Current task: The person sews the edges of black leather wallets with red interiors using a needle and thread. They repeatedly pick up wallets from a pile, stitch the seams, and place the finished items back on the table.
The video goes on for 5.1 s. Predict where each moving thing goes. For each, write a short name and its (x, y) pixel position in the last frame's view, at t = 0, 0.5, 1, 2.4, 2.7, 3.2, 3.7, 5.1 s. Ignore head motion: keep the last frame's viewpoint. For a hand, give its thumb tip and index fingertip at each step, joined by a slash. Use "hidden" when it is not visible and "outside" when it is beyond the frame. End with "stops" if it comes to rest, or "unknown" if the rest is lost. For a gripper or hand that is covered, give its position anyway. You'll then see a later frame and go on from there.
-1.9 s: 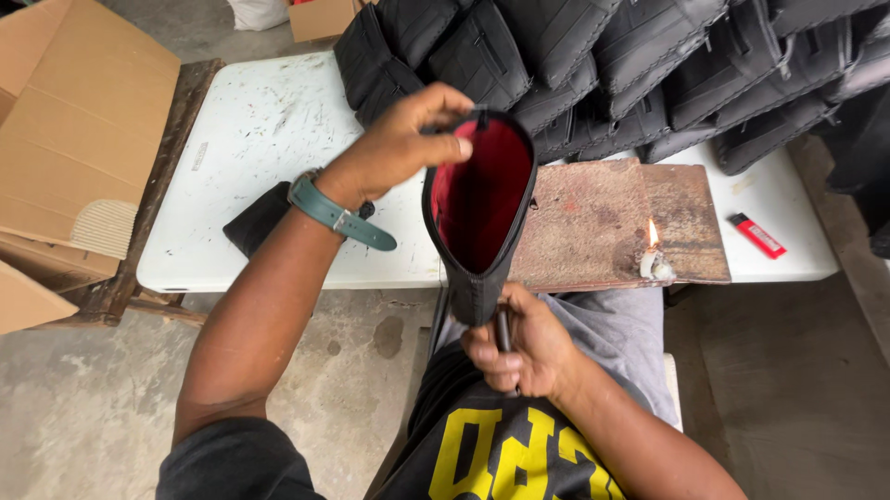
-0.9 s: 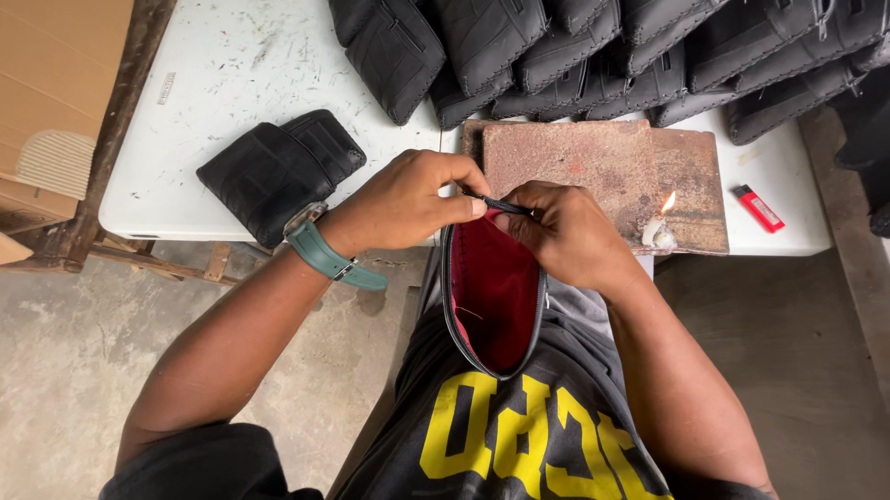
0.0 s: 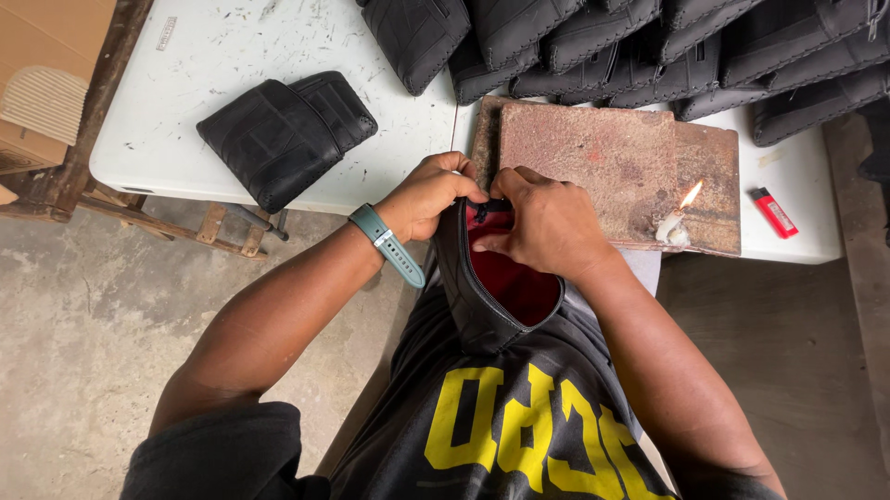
black leather pouch with red lining: (496, 285) (500, 276) (495, 281) (504, 280) (502, 286) (497, 292) (493, 322) (576, 365)
left hand: (483, 194)/(472, 178) (487, 195)/(479, 181) (495, 193)/(492, 180) (494, 210)/(491, 184) (492, 214)/(487, 194) (453, 216)/(486, 184) (480, 270)/(529, 214) (558, 342)/(562, 329)
right hand: (482, 245)/(501, 195) (494, 200)/(502, 197) (496, 236)/(493, 219) (530, 221)/(527, 222) (521, 231)/(538, 216) (540, 236)/(525, 234) (555, 237)/(580, 226) (604, 366)/(635, 339)

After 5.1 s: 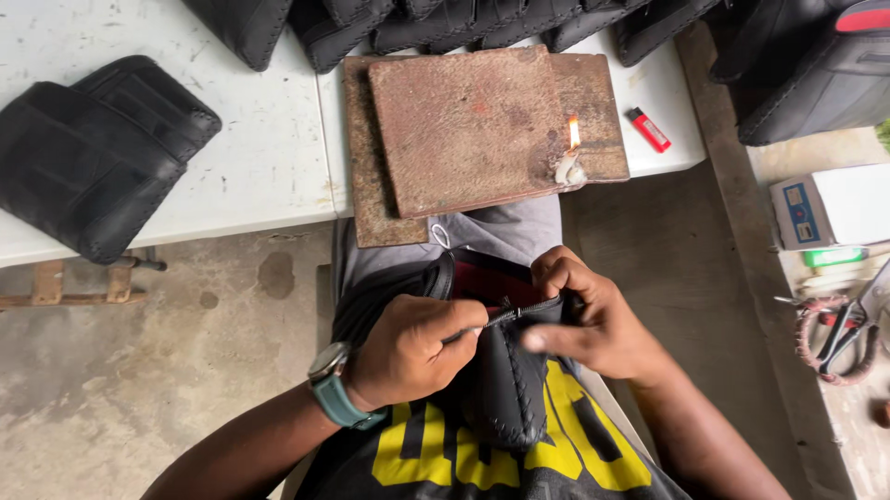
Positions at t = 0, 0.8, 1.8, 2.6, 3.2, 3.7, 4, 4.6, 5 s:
black leather pouch with red lining: (498, 347) (524, 336) (537, 339) (531, 347) (537, 341) (534, 331) (537, 330) (537, 330) (535, 345)
left hand: (476, 329)/(477, 317) (515, 307)/(512, 287) (529, 342)/(533, 314) (531, 354)/(537, 337) (514, 345)/(539, 328) (522, 350)/(549, 346) (522, 351)/(551, 346) (524, 350)/(544, 342) (521, 351)/(541, 335)
right hand: (525, 338)/(549, 303) (536, 314)/(575, 310) (573, 329)/(564, 265) (559, 324)/(537, 295) (565, 290)/(557, 272) (584, 331)/(578, 321) (562, 318)/(560, 310) (574, 293)/(561, 297) (559, 326)/(573, 322)

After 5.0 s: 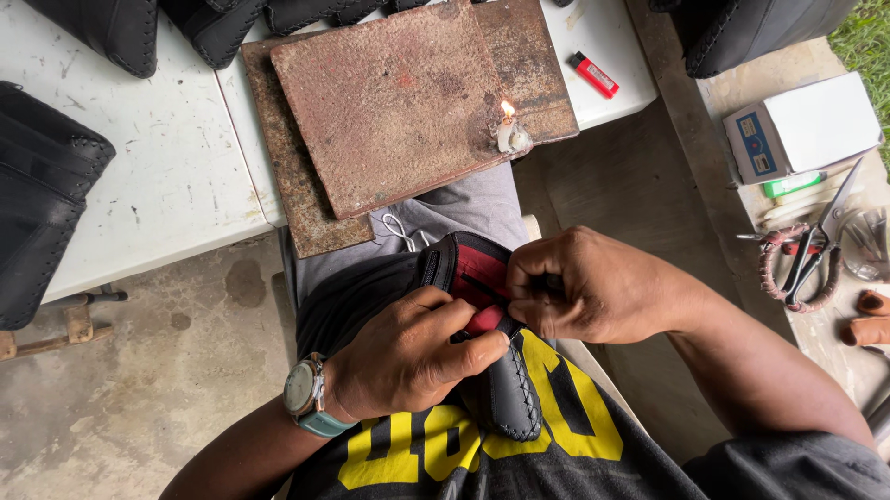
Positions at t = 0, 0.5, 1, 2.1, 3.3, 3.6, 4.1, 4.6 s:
black leather pouch with red lining: (501, 344) (493, 342) (493, 351) (348, 338) (554, 224) (562, 216) (571, 189) (573, 176)
left hand: (486, 355)/(503, 341) (477, 387)/(479, 358) (471, 367)/(484, 357) (331, 326)/(312, 324) (521, 213)/(529, 175) (533, 205)/(538, 175) (534, 187)/(534, 159) (532, 182)/(532, 154)
right hand: (525, 318)/(539, 311) (534, 331)/(512, 300) (530, 342)/(511, 322) (441, 390)/(416, 349) (561, 194)/(591, 190) (560, 180)/(587, 183) (557, 151)/(582, 151) (556, 144)/(582, 134)

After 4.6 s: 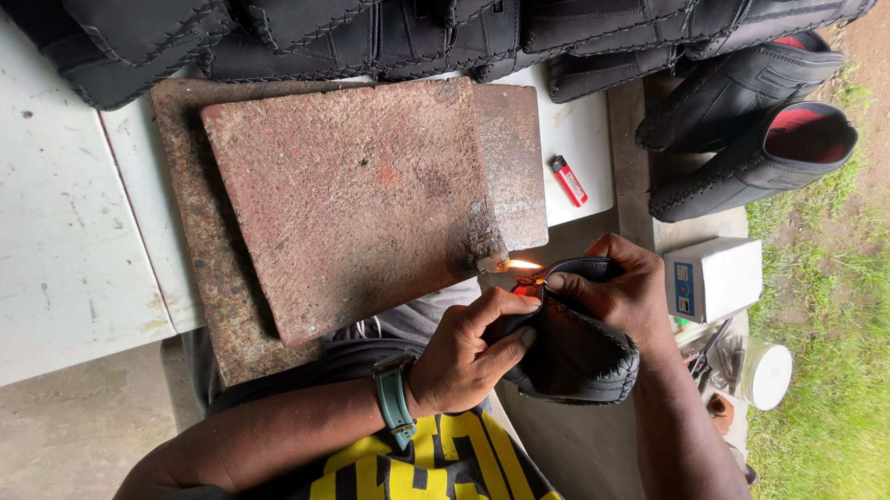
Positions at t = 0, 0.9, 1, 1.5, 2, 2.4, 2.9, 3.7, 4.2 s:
black leather pouch with red lining: (567, 337) (570, 327) (571, 325) (570, 323) (572, 336) (580, 345) (582, 345) (576, 340) (583, 405)
left hand: (528, 337)/(534, 307) (534, 332)/(536, 298) (534, 331)/(536, 297) (533, 329)/(535, 294) (533, 331)/(541, 302) (537, 338)/(544, 305) (545, 340)/(543, 314) (542, 334)/(537, 310) (541, 403)/(566, 377)
right hand: (549, 280)/(577, 278) (547, 271)/(574, 265) (549, 271)/(572, 264) (550, 268)/(569, 259) (548, 276)/(568, 272) (540, 278)/(549, 275) (536, 280)/(548, 280) (531, 276)/(545, 276) (639, 326)/(630, 272)

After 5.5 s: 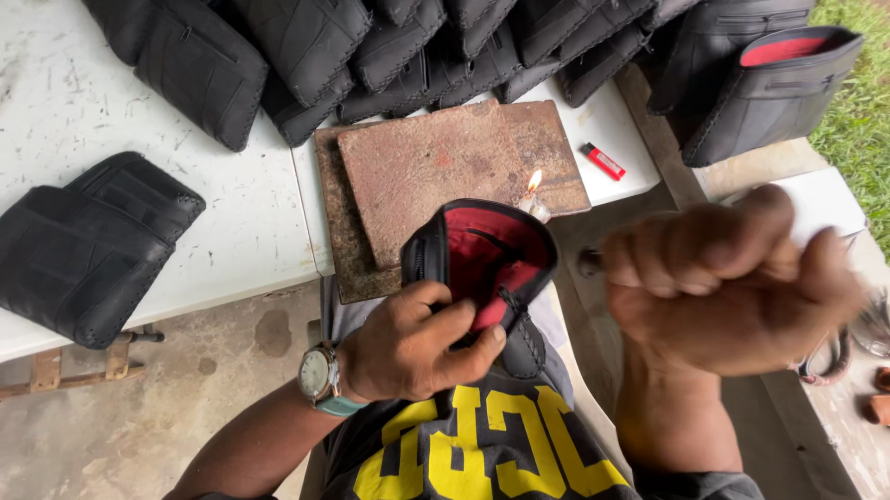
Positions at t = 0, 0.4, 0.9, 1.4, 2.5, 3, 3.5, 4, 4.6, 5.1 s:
black leather pouch with red lining: (483, 282) (476, 281) (478, 307) (481, 308) (545, 257) (539, 240) (539, 238) (539, 242) (534, 248) (512, 315)
left hand: (487, 343)/(503, 331) (476, 343)/(482, 332) (452, 365)/(473, 325) (467, 369)/(480, 312) (515, 232)/(519, 213) (510, 225)/(512, 212) (511, 225)/(513, 214) (511, 228)/(513, 214) (501, 247)/(504, 232) (468, 353)/(471, 371)
right hand: (816, 233)/(706, 276) (637, 287)/(582, 288) (525, 326)/(534, 304) (527, 329)/(537, 311) (556, 248)/(574, 244) (553, 229)/(569, 225) (552, 225)/(573, 221) (553, 227)/(572, 224) (550, 238)/(573, 233) (550, 325)/(587, 321)

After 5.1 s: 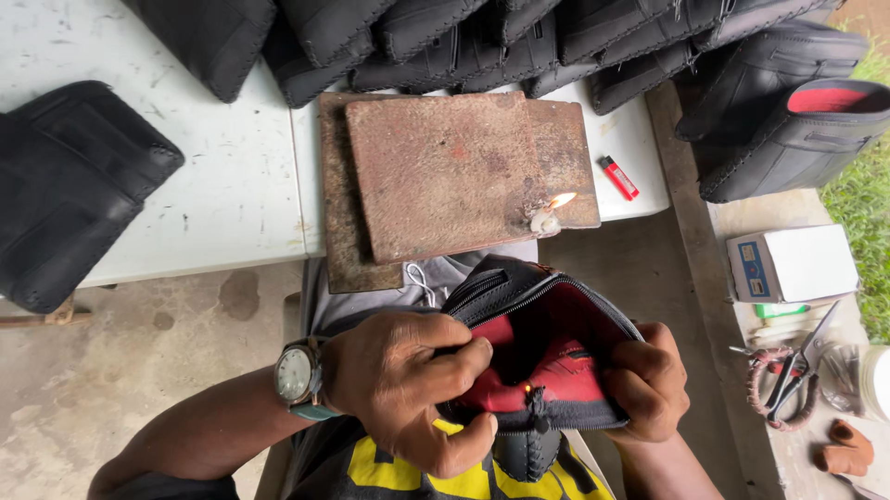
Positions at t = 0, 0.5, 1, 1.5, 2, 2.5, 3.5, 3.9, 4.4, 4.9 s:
black leather pouch with red lining: (535, 361) (496, 433) (437, 482) outside (180, 199) (10, 98) (36, 41) stops
black leather pouch: (49, 215) (49, 215) (49, 215) (49, 215) outside outside (208, 225) (235, 217) (199, 229) (199, 229)
black leather pouch with front zipper: (108, 135) (108, 135) (108, 135) (108, 135) (101, 141) outside (317, 199) (360, 183) (448, 224) (505, 404)
left hand: (479, 396)/(487, 429) (465, 441)/(494, 453) (401, 408)/(447, 385) (355, 413)/(369, 375) (168, 217)/(76, 139) outside (303, 287)/(290, 265) (330, 272)/(290, 199) (321, 276)/(285, 173) (459, 355)/(484, 314)
right hand: (564, 368)/(608, 372) (550, 381)/(582, 399) (492, 458)/(511, 419) (481, 398)/(488, 370) (310, 163)/(321, 159) (161, 92)/(171, 81) (331, 218)/(358, 206) (383, 213)/(395, 177) (545, 287)/(523, 248) (567, 346)/(529, 291)

